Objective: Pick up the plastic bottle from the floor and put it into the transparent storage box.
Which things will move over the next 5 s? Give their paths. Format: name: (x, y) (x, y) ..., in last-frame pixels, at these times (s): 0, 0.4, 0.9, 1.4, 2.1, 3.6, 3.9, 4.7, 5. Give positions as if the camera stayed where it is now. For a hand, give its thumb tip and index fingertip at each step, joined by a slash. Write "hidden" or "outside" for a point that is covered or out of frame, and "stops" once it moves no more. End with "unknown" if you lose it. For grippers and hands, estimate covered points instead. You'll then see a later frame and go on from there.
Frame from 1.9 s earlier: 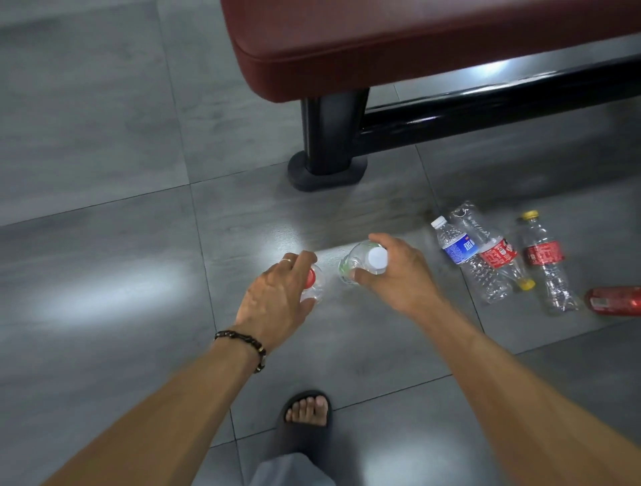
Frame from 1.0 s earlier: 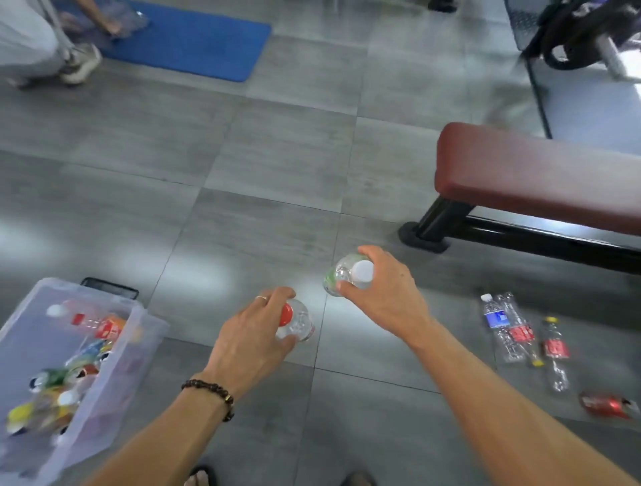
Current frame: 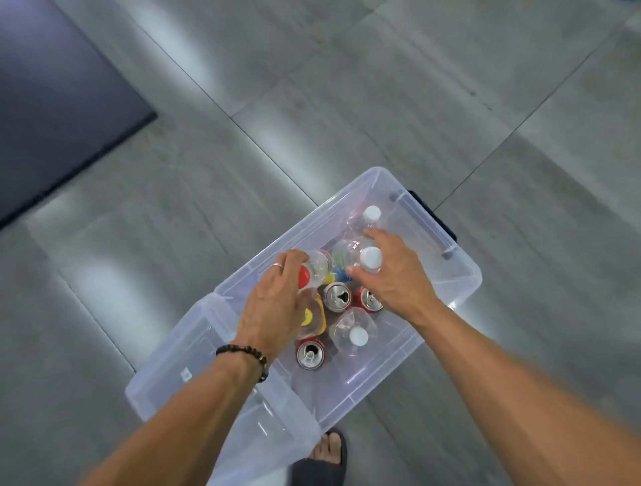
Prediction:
clear bottle with red cap and red-white label: (314, 270) (300, 273) (301, 265) stops
clear bottle with white cap and green label: (355, 253) (337, 257) (340, 277) stops
left hand: (308, 290)/(308, 260) (275, 318)/(276, 295) (304, 325)/(303, 296) outside unknown
right hand: (347, 268)/(362, 231) (324, 273)/(332, 237) (362, 309)/(368, 259) outside unknown

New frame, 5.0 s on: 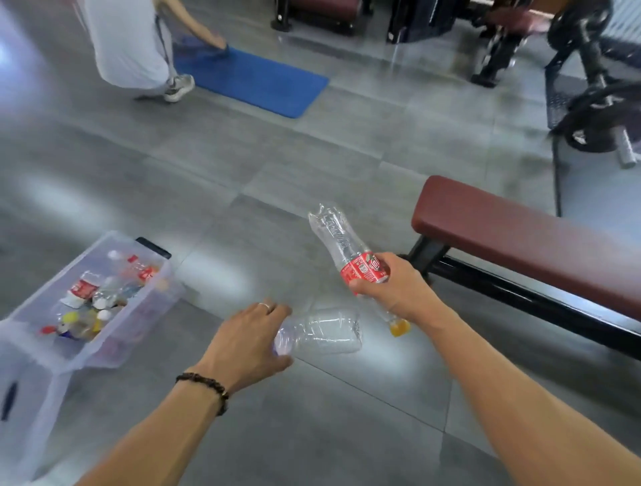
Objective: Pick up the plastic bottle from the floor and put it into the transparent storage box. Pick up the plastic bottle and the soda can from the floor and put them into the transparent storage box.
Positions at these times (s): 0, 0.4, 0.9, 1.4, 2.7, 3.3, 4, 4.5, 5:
clear bottle with white cap and blue label: (298, 336) (61, 318) (73, 294) (91, 300) (85, 301) stops
clear cola bottle with yellow cap and red label: (359, 266) (139, 256) (103, 253) (121, 273) stops
left hand: (296, 349)/(295, 306) (37, 340)/(44, 305) (66, 302)/(63, 282) (81, 302)/(82, 286) (98, 232)/(129, 197) (470, 456)/(505, 404) (555, 433)/(573, 430) (503, 414)/(528, 424) (505, 421)/(520, 424)
right hand: (349, 285)/(364, 260) (117, 279)/(140, 249) (89, 264)/(100, 250) (109, 280)/(118, 271) (136, 166)/(182, 142) outside outside (545, 457)/(564, 443) (559, 456)/(576, 447)

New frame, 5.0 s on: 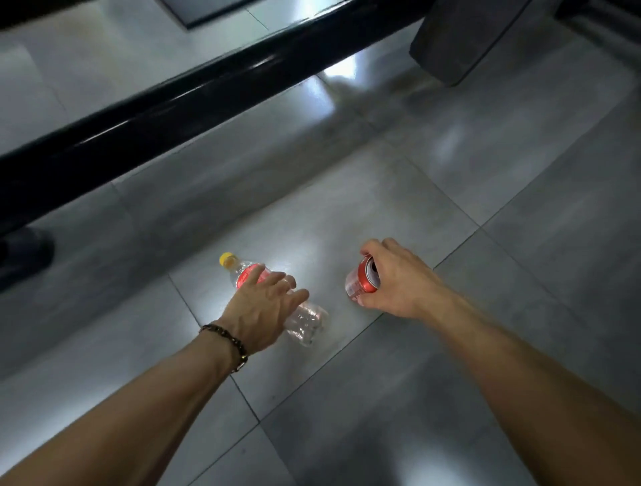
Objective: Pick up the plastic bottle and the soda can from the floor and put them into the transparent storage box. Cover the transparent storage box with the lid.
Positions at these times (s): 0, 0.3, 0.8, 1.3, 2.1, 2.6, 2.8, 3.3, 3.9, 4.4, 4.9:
clear cola bottle with yellow cap and red label: (274, 299) (106, 328) hidden hidden hidden hidden hidden hidden hidden hidden hidden
red soda can: (364, 279) (359, 225) hidden hidden hidden hidden hidden hidden hidden hidden hidden
left hand: (280, 326)/(299, 302) (167, 386)/(200, 301) unknown
right hand: (354, 293)/(361, 251) (340, 244)/(357, 135) unknown

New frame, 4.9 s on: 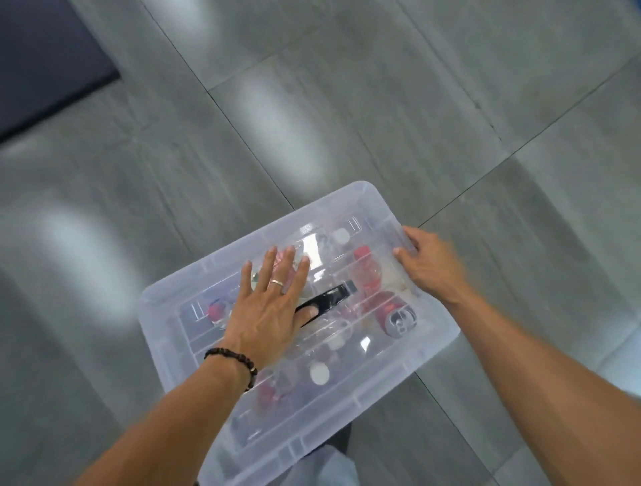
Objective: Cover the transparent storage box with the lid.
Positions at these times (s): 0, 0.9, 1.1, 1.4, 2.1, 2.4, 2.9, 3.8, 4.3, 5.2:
transparent box lid with black handle: (298, 323) (287, 334) (295, 329) (297, 328) (268, 350) (269, 359) (275, 355) (286, 350) (294, 341) (304, 343)
left hand: (316, 300)/(303, 255) (373, 352)/(356, 265) (377, 348)/(361, 261) (381, 346)/(361, 262) (369, 372)/(343, 287) (366, 385)/(340, 299) (358, 378)/(343, 291) (286, 427)/(247, 339) (223, 476)/(188, 376) (180, 474)/(174, 414)
right hand: (395, 249)/(389, 239) (392, 252)/(395, 234) (394, 251)/(402, 230) (399, 249)/(422, 240) (383, 276)/(391, 252) (382, 278)/(392, 267) (380, 285)/(398, 283) (319, 354)/(332, 279) (227, 469)/(211, 370) (248, 468)/(214, 383)

